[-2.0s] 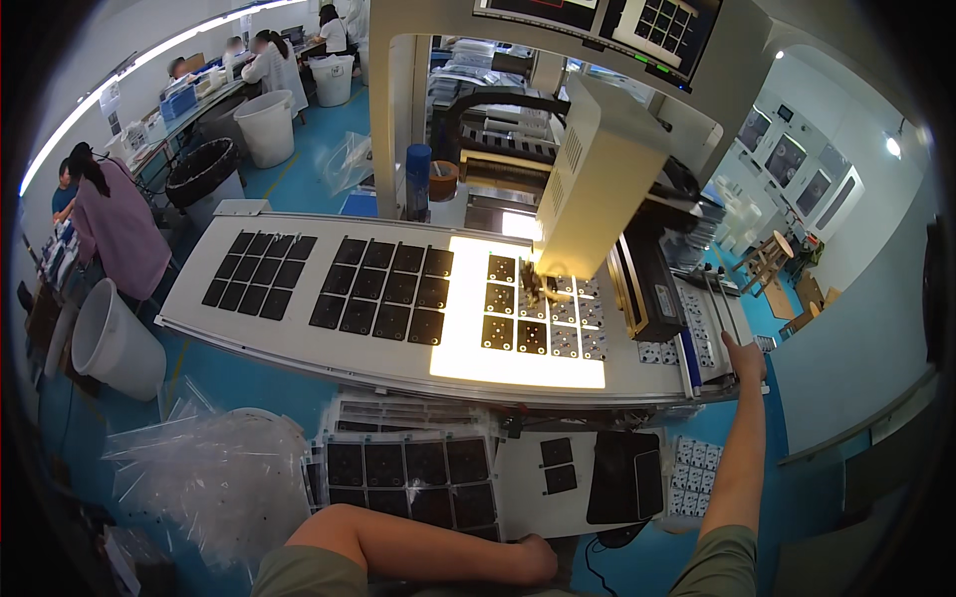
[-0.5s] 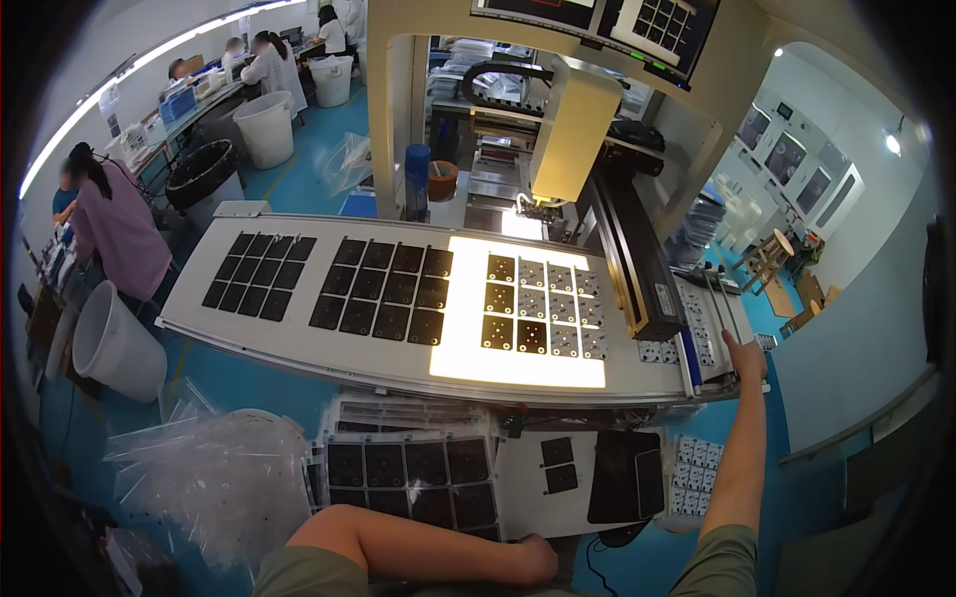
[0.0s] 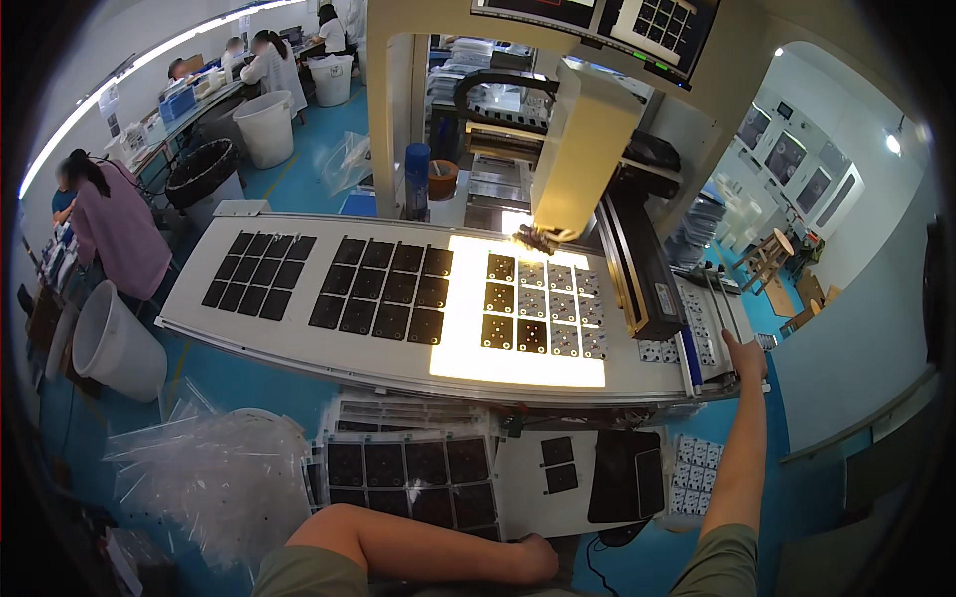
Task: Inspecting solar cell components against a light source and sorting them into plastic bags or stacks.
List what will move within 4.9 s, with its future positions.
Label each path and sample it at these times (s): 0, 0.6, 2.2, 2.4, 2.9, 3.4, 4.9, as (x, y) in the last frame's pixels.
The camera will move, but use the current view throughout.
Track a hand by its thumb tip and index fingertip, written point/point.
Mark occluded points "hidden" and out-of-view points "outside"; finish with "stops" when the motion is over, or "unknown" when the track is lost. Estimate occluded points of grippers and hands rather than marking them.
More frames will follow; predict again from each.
left hand: (538, 574)/(538, 569) (535, 574)/(539, 570) (538, 572)/(540, 567) (540, 570)/(540, 567) (546, 554)/(541, 549) (571, 578)/(575, 570) (495, 566)/(505, 548)
right hand: (727, 333)/(755, 348) (728, 333)/(756, 348) (729, 333)/(754, 348) (728, 333)/(754, 348) (738, 328)/(753, 344) (672, 430)/(666, 429) (521, 566)/(522, 561)

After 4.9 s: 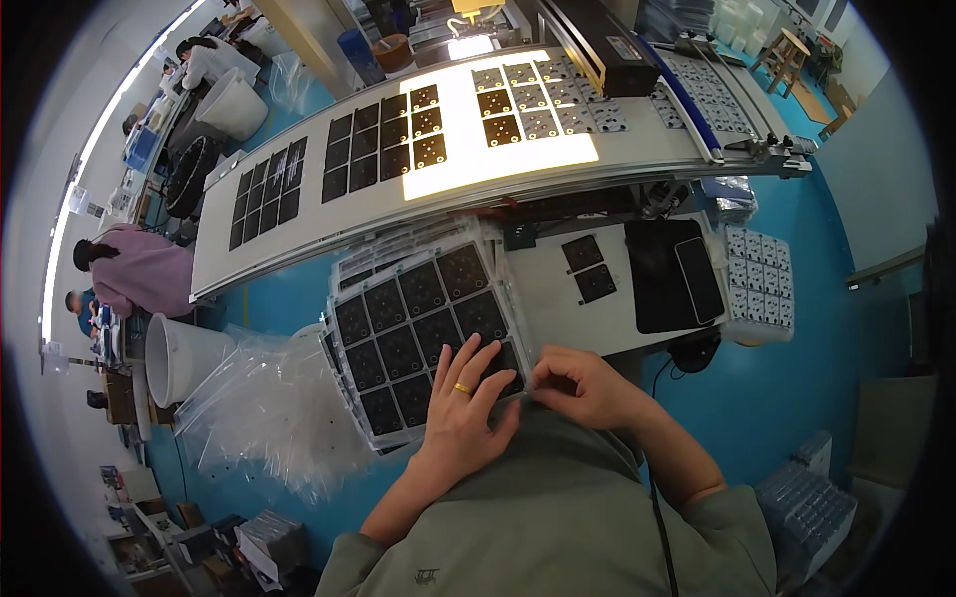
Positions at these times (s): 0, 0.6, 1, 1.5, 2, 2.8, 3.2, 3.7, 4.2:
sheet of twelve black square components: (423, 337) (423, 337) (423, 337) (423, 337) (423, 337) (431, 342) (427, 343) (388, 355) (332, 375)
clear protective film: (423, 337) (423, 337) (420, 337) (425, 335) (414, 328) (108, 362) (255, 413) (225, 422) (225, 422)
left hand: (512, 401)/(512, 373) (509, 389)/(504, 383) (491, 383)/(488, 382) (513, 385)/(509, 384) (343, 294)/(341, 296) (153, 379)/(149, 369) (280, 419)/(276, 414) (430, 527)/(450, 495) (413, 461)/(415, 422)
right hand: (544, 397)/(543, 389) (541, 402)/(541, 393) (531, 428)/(531, 374) (535, 402)/(538, 400) (536, 389)/(542, 403) (546, 382)/(561, 395) (548, 384)/(558, 395) (510, 386)/(483, 369) (444, 415)/(424, 396)

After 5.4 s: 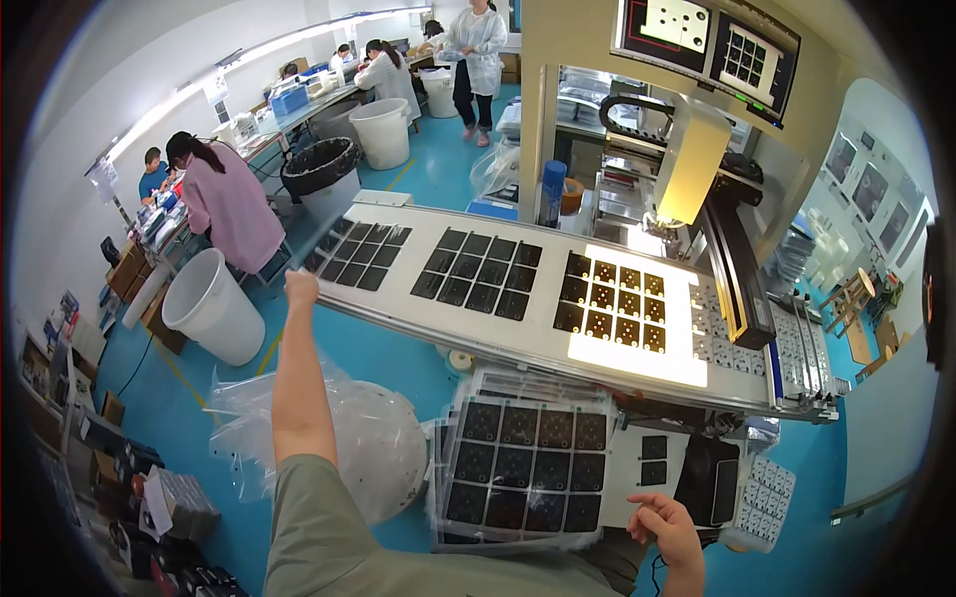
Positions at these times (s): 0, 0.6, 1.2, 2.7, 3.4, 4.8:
sheet of twelve black square components: (356, 254) (363, 249) (369, 250) (440, 265) stops
sheet of white patterned components: (801, 355) (801, 355) (801, 355) (793, 353) (868, 419) (755, 496)
left hand: (314, 266)/(306, 264) (354, 280)/(319, 270) (357, 281)/(322, 271) (585, 528)/(603, 486) (599, 544)/(617, 487) (596, 537)/(612, 490)
right hand: (646, 511)/(635, 502) (647, 501)/(637, 494) (675, 495)/(664, 488) (814, 378)/(822, 386) (881, 418)/(880, 419) (784, 525)/(787, 527)

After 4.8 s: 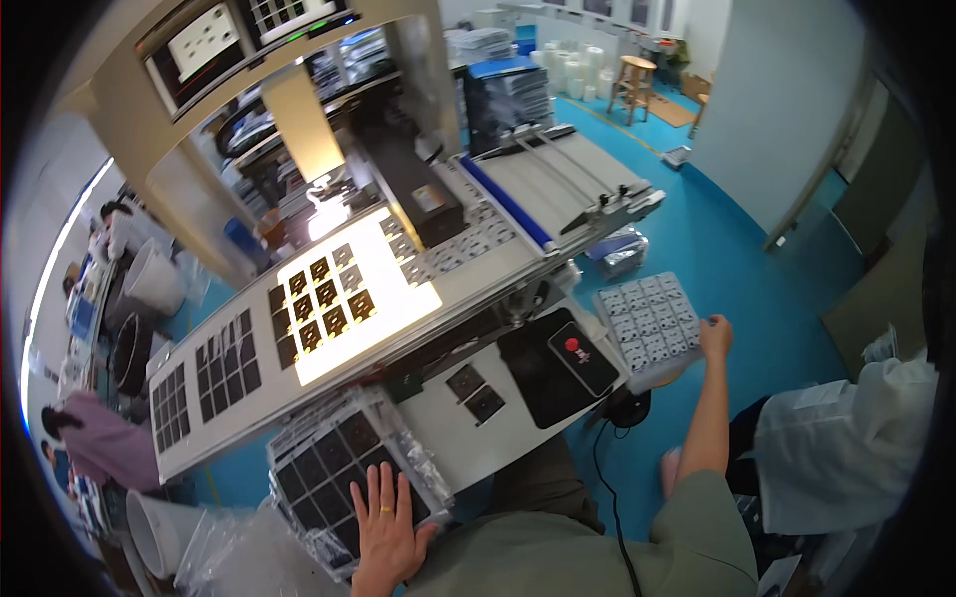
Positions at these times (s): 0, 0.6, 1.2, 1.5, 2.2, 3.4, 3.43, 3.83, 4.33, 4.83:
clear protective film: (347, 481) (347, 481) (347, 481) (347, 481) (347, 481) (345, 491) (345, 492) (350, 491) (355, 491) (364, 492)
left hand: (436, 523)/(405, 477) (436, 519)/(403, 472) (440, 519)/(405, 473) (433, 520)/(417, 480) (428, 520)/(418, 515) (408, 517)/(400, 515) (408, 518)/(400, 516) (412, 515)/(404, 512) (431, 507)/(420, 506) (328, 466)/(322, 470)
right hand: (707, 320)/(714, 317) (500, 459)/(487, 450) (454, 521)/(451, 514) (451, 521)/(450, 516) (453, 520)/(446, 515) (434, 522)/(442, 523) (434, 520)/(441, 524) (440, 525)/(460, 532) (453, 512)/(465, 533) (458, 506)/(469, 524)

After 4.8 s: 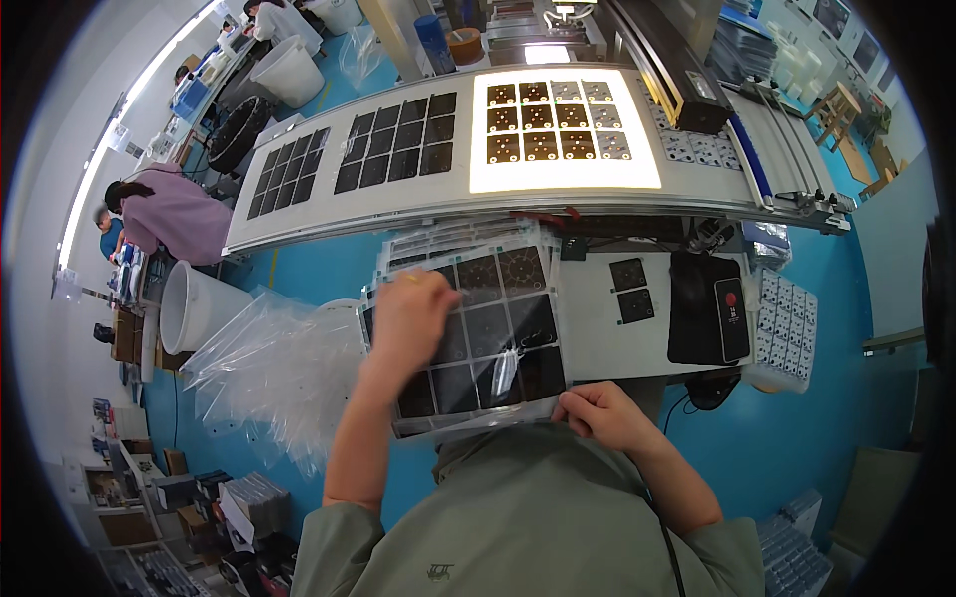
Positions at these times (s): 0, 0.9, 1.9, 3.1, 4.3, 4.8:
sheet of twelve black square components: (472, 334) (452, 341) (432, 346) (422, 355) (453, 350) (422, 344)
clear protective film: (466, 337) (170, 290) (228, 372) stops
left hand: (450, 294)/(440, 295) (218, 319)/(214, 312) (352, 403)/(348, 398) (512, 438)/(521, 445) (502, 434)/(526, 417) (403, 405)/(387, 345)
right hand: (569, 398)/(565, 422) (570, 402)/(569, 422) (579, 384)/(560, 360) (546, 417)/(556, 427) (585, 426)/(552, 405) (538, 443)/(538, 444)

